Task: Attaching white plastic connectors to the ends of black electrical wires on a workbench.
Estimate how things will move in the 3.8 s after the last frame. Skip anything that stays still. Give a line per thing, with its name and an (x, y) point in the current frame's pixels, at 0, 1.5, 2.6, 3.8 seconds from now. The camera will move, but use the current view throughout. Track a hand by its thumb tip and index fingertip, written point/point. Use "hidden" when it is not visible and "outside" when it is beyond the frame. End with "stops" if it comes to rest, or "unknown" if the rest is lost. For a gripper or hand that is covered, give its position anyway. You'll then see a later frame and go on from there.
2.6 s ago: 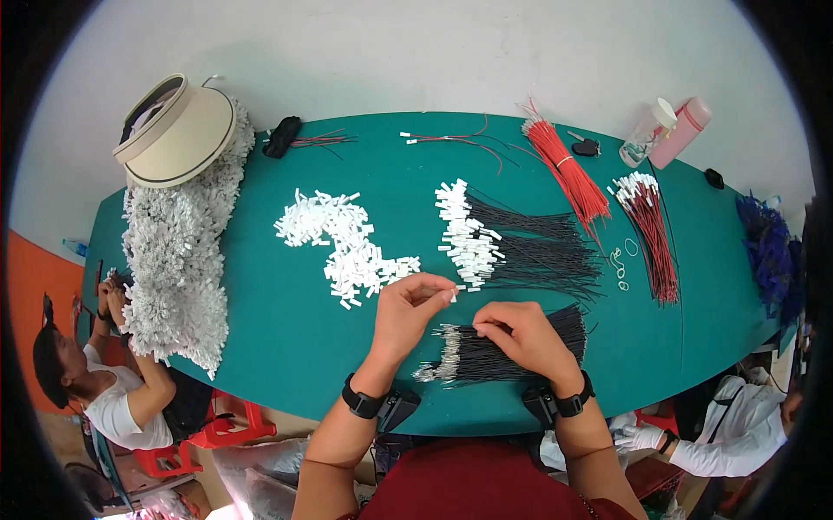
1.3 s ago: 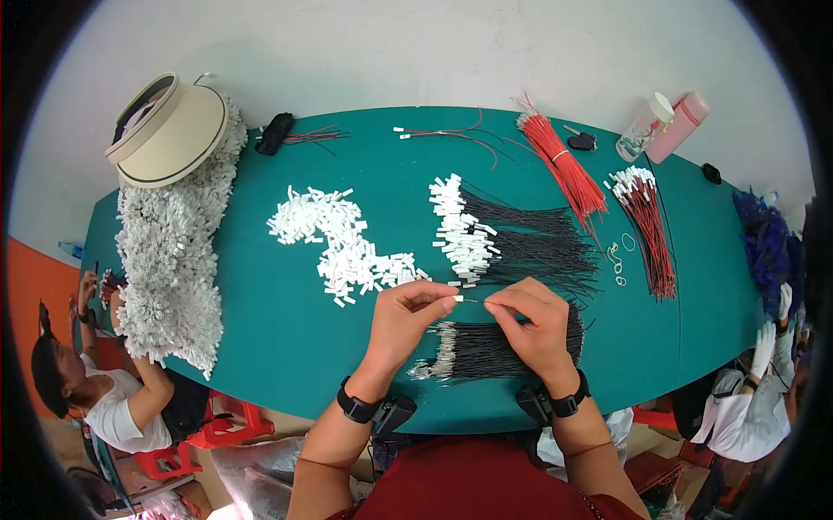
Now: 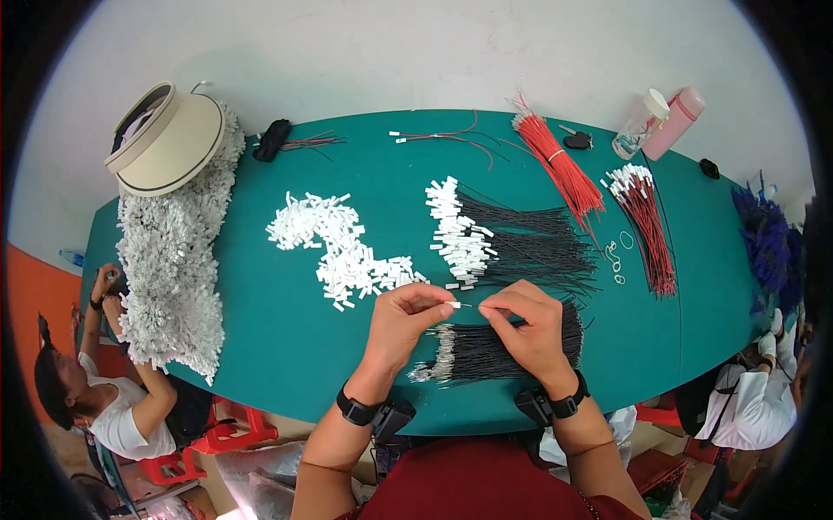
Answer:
left hand: (450, 309)/(448, 297) (427, 293)/(425, 280) (443, 297)/(448, 291) (445, 301)/(448, 292)
right hand: (485, 310)/(487, 305) (517, 272)/(518, 264) (480, 314)/(480, 308) (486, 309)/(485, 303)

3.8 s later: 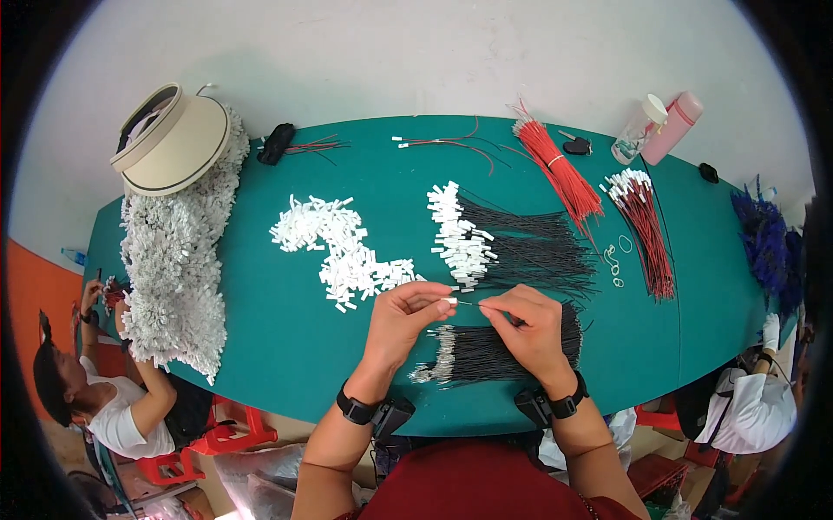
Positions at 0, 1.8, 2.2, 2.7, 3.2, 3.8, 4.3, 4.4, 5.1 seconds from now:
white plastic connector: (452, 300) (461, 314) (479, 283) (497, 272) stops
black wire: (482, 304) (487, 318) (510, 286) hidden hidden hidden hidden hidden hidden
white plastic connector: hidden hidden hidden (424, 290) (444, 300) (452, 304) (452, 302) (452, 303) (460, 311)
left hand: (446, 303)/(449, 294) (456, 315)/(458, 308) (438, 301)/(436, 287) (426, 296)/(427, 281) (436, 295)/(441, 285) (443, 299)/(451, 296) (446, 305)/(447, 296) (446, 305)/(446, 295) (453, 313)/(453, 305)
right hand: (486, 310)/(486, 304) (480, 318)/(480, 313) (496, 299)/(497, 292) (474, 337)/(478, 332) (477, 321)/(479, 318) (481, 314)/(481, 306) (487, 310)/(487, 304) (487, 311)/(487, 304) (478, 317)/(480, 312)

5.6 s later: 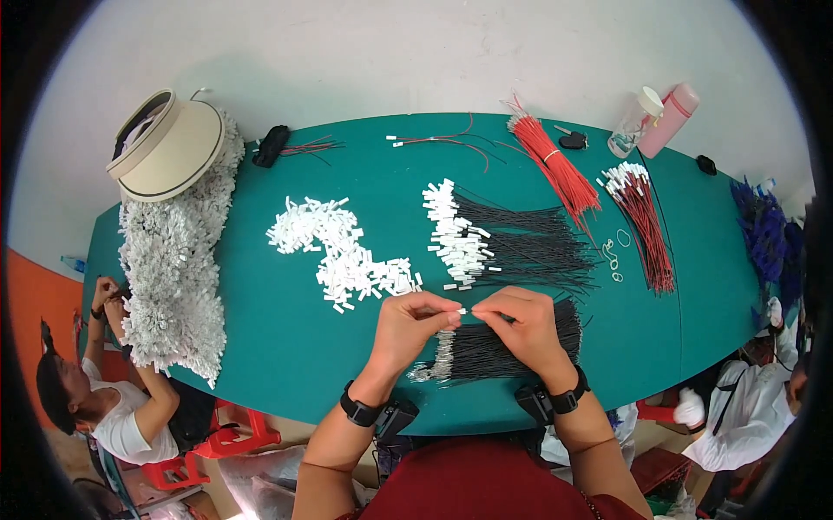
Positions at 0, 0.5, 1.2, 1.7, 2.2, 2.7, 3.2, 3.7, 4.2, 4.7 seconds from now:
white plastic connector: hidden hidden hidden (442, 295) (448, 301) (453, 303) (452, 303) (457, 308) (460, 310) hidden
left hand: (452, 314)/(455, 306) (451, 311)/(451, 304) (416, 311)/(415, 299) (437, 298)/(442, 288) (444, 303)/(449, 293) (445, 304)/(450, 297) (445, 305)/(447, 295) (450, 309)/(453, 301) (454, 311)/(458, 303) (413, 292)/(409, 277)
right hand: (479, 314)/(481, 308) (484, 312)/(483, 309) (476, 334)/(479, 329) (477, 322)/(476, 317) (484, 310)/(486, 305) (483, 307)/(486, 303) (482, 309)/(483, 303) (477, 312)/(478, 307) (474, 312)/(475, 307) (526, 261)/(529, 250)

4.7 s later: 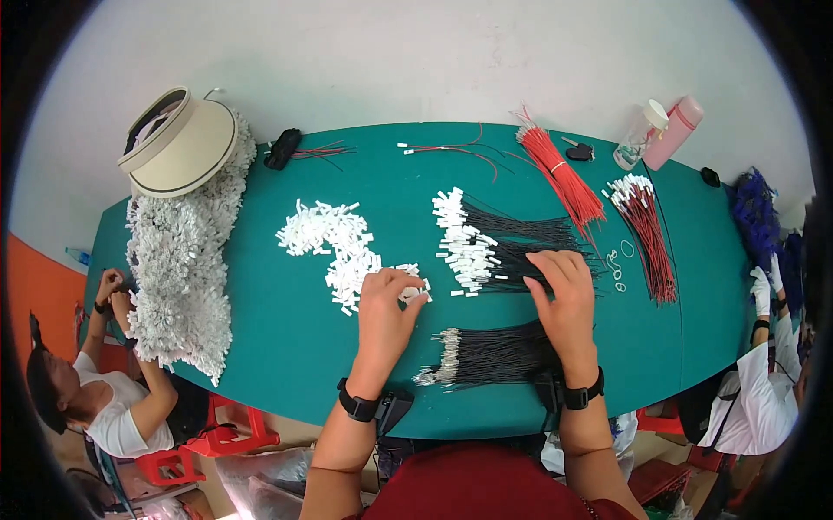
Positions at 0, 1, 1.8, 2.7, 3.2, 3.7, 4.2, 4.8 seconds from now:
white plastic connector: hidden (436, 298) (456, 307) (456, 306) (456, 304) (458, 310) (464, 314) (465, 316)
black wire: hidden (472, 331) (492, 315) (491, 311) (491, 311) (489, 314) stops
left hand: (420, 298)/(417, 282) (421, 295)/(447, 293) (445, 299)/(460, 298) (445, 304)/(450, 299) (445, 302)/(453, 297) (448, 307)/(453, 304) (457, 312)/(458, 306) (458, 315)/(461, 311)
right hand: (532, 269)/(535, 258) (476, 336)/(480, 334) (487, 320)/(487, 312) (490, 316)/(490, 309) (491, 314)/(492, 309) (489, 318)/(489, 311) stops

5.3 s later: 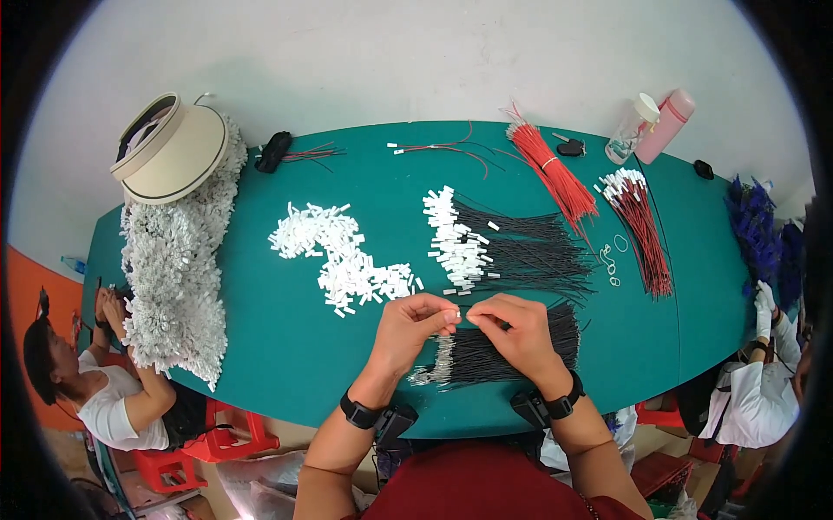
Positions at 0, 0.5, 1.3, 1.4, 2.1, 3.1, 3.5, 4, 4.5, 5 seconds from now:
white plastic connector: hidden (418, 287) (440, 297) (444, 300) (448, 306) (451, 309) (454, 313) (459, 316) (460, 316) hidden
black wire: hidden hidden (466, 328) (478, 323) (485, 313) (482, 311) (482, 316) (484, 320) (483, 321) hidden
left hand: (451, 312)/(455, 308) (420, 298)/(419, 277) (434, 297)/(434, 286) (434, 296)/(438, 288) (437, 301)/(442, 296) (442, 306)/(445, 302) (446, 309)/(447, 307) (450, 313)/(454, 311) (451, 312)/(456, 311) (416, 301)/(415, 292)
right hand: (476, 318)/(475, 312) (495, 301)/(496, 289) (469, 333)/(469, 329) (469, 331)/(470, 328) (479, 316)/(479, 311) (479, 315)/(483, 309) (475, 318)/(478, 312) (475, 319)/(476, 313) (472, 319)/(473, 313) (502, 284)/(506, 274)

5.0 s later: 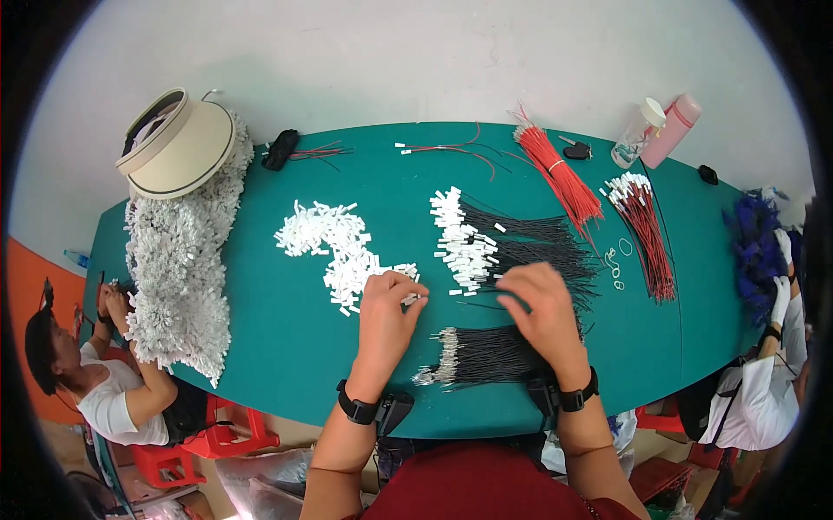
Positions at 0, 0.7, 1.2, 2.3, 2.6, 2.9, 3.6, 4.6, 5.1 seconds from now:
white plastic connector: hidden (429, 298) (444, 300) (453, 304) (454, 307) (457, 309) (462, 314) hidden hidden
black wire: hidden hidden (471, 329) (486, 308) (485, 310) (487, 312) (489, 317) hidden hidden
left hand: (423, 300)/(422, 291) (423, 301)/(424, 293) (436, 295)/(440, 288) (448, 307)/(451, 296) (450, 310)/(453, 300) (452, 312)/(454, 302) (457, 316)/(457, 308) (421, 278)/(416, 257) (434, 291)/(438, 274)
right hand: (509, 285)/(512, 275) (475, 340)/(480, 336) (473, 332)/(481, 332) (486, 314)/(486, 309) (486, 313)/(486, 310) (484, 314)/(486, 312) (481, 317)/(484, 314) (505, 295)/(508, 285) (478, 341)/(478, 329)

